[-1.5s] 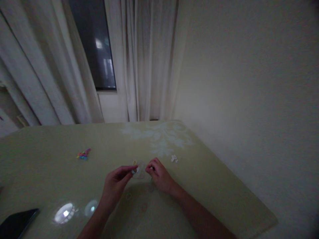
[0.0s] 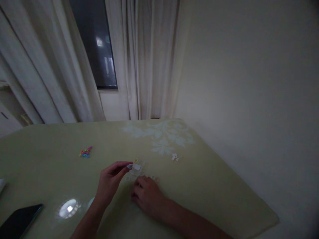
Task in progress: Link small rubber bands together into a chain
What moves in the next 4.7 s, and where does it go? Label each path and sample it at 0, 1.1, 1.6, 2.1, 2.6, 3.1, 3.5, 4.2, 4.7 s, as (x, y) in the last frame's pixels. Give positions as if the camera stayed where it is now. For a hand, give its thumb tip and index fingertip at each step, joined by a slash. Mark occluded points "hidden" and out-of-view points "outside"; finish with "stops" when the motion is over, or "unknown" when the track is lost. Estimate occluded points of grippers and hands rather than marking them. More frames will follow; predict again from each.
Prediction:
small pale green rubber band: hidden hidden (133, 196) (133, 196) (138, 185) (143, 175) (142, 172) hidden hidden
left hand: (130, 167)/(130, 164) (136, 162)/(140, 165) (123, 176)/(126, 178) (125, 168)/(124, 169) (128, 163)/(128, 162) (142, 174)/(143, 173) (141, 172)/(142, 171) (137, 159)/(139, 159) (135, 161)/(137, 163)
right hand: (129, 198)/(133, 194) (152, 170)/(150, 171) (154, 176)/(154, 177) (134, 193)/(134, 189) (133, 198)/(135, 193) (144, 171)/(145, 174) (143, 170)/(142, 171) (154, 159)/(154, 161) (151, 166)/(151, 165)

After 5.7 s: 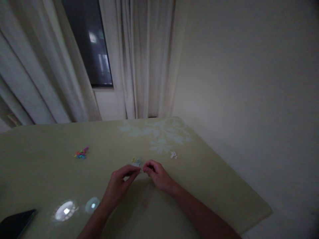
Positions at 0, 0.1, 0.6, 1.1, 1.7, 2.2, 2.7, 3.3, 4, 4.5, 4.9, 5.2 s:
small pink rubber band: (145, 203) (145, 203) (145, 203) (145, 203) (145, 203) (145, 203) hidden hidden (143, 173) (141, 172) (142, 172) (137, 166)
small pale blue rubber band: (152, 185) (152, 185) (151, 184) (149, 171) (140, 172) hidden hidden hidden hidden hidden hidden hidden
left hand: (138, 172)/(141, 171) (137, 171)/(140, 169) (138, 170)/(139, 164) (139, 174)/(141, 172) (139, 172)/(140, 172) (135, 168)/(137, 165) (132, 165)/(133, 164) (131, 167)/(134, 165) (141, 175)/(143, 172) (140, 174)/(143, 171) (139, 173)/(144, 170) (135, 168)/(137, 167)
right hand: (142, 168)/(144, 171) (141, 168)/(143, 171) (152, 182)/(150, 181) (148, 172)/(148, 173) (152, 174)/(151, 172) (158, 181)/(157, 181) (143, 204)/(143, 199) (143, 200)/(145, 197) (141, 174)/(142, 173) (141, 173)/(141, 172) (142, 173)/(141, 172) (144, 170)/(140, 167)

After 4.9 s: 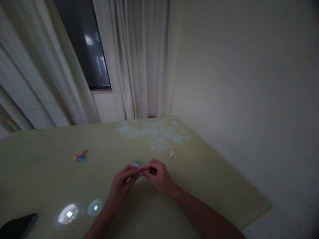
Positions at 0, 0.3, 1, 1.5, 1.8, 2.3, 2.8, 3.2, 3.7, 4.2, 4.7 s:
small clear plastic box: (136, 163) (136, 163) (135, 165) (138, 170) (151, 179) (148, 178) (145, 178) stops
clear lid with white label: (173, 155) (173, 155) (173, 155) (171, 155) (157, 160) (152, 174) (151, 174) (149, 170) (144, 171) (144, 172) (143, 174)
bunch of small colored rubber bands: (136, 161) (136, 161) (137, 165) (139, 169) (151, 179) hidden hidden hidden hidden hidden hidden
small pink rubber band: (142, 173) (137, 167) hidden hidden hidden hidden hidden hidden hidden hidden hidden
left hand: (139, 174)/(143, 171) (135, 168)/(136, 168) (130, 172)/(139, 164) (136, 175)/(134, 160) (142, 187)/(143, 164) (143, 184)/(148, 169) (142, 184)/(145, 173) (140, 182)/(141, 163) (141, 181)/(142, 166) (142, 181)/(143, 169) (142, 183)/(144, 173)
right hand: (141, 173)/(141, 172) (143, 170)/(139, 168) (150, 162)/(146, 160) (167, 158)/(168, 150) (154, 161)/(153, 151) (149, 184)/(145, 170) (152, 185)/(146, 170) (149, 181)/(148, 166) (147, 180)/(143, 171) (148, 183)/(144, 172) (147, 188)/(143, 173)

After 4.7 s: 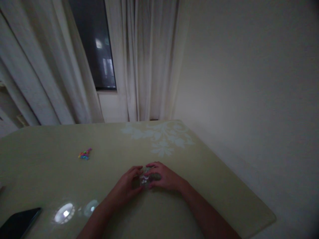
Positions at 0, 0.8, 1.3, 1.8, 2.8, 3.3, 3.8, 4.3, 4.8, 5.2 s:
small clear plastic box: (145, 179) (173, 153) stops
clear lid with white label: (145, 176) (172, 150) (175, 150) stops
left hand: (143, 185)/(145, 176) (141, 181)/(147, 171) (145, 194)/(154, 177) (150, 194)/(157, 175) unknown
right hand: (148, 190)/(144, 175) (174, 151)/(169, 147) (132, 206)/(127, 185) (131, 209)/(128, 184) (132, 206)/(129, 181) (132, 205)/(130, 179) (133, 201)/(130, 180) (132, 202)/(130, 180) (134, 198)/(130, 179) (134, 199)/(130, 178)

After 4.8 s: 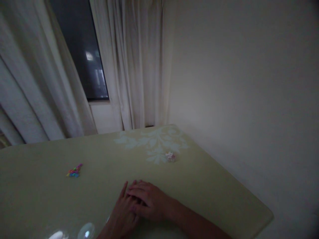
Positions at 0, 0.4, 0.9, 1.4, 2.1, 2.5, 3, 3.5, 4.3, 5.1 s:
small clear plastic box: (170, 158) (170, 158) (170, 158) (170, 158) (170, 158) (169, 158) (147, 184) (130, 203) (137, 200) (138, 197)
clear lid with white label: (170, 155) (170, 155) (170, 155) (170, 155) (170, 155) (168, 155) (146, 181) (130, 199) (136, 197) (138, 187)
bunch of small colored rubber bands: (171, 159) (171, 159) (171, 159) (171, 159) (171, 159) (162, 169) (147, 185) (130, 204) (136, 201) (138, 198)
left hand: (141, 205)/(150, 190) (143, 201)/(151, 184) (142, 207)/(149, 194) (138, 209)/(144, 202) (138, 204)/(147, 193) (143, 194)/(141, 202) (141, 197)/(140, 177) (129, 214)/(132, 189) (138, 210)/(140, 189) (130, 210)/(133, 183)
right hand: (130, 214)/(125, 193) (130, 216)/(125, 192) (130, 217)/(125, 192) (130, 215)/(126, 192) (134, 208)/(132, 179) (167, 163)/(169, 151) (150, 173)/(150, 171) (140, 213)/(137, 180) (140, 216)/(136, 186) (142, 202)/(142, 175)

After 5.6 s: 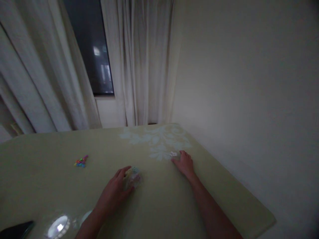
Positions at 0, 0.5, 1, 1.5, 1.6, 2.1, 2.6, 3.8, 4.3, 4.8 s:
small clear plastic box: (134, 177) (134, 173) (134, 177) (123, 172) (123, 173) stops
bunch of small colored rubber bands: (135, 177) (136, 171) (141, 181) (137, 188) (139, 187) (149, 182) (143, 181) (145, 181) (143, 181) (143, 178)
left hand: (130, 185)/(131, 168) (128, 180)/(134, 166) (125, 181)/(138, 168) (124, 174)/(116, 164) (122, 177)/(116, 165) (143, 193)/(144, 179) (140, 181)/(143, 179) (139, 183)/(142, 181) (141, 185)/(144, 181) (139, 179)/(143, 176)
right hand: (173, 159)/(177, 151) (140, 191)/(142, 169) (138, 190)/(140, 173) (135, 187)/(135, 185) (137, 186)/(136, 184) (149, 190)/(146, 178) (144, 179)/(141, 180) (149, 183)/(145, 179) (144, 185)/(143, 183) (147, 178)/(143, 177)

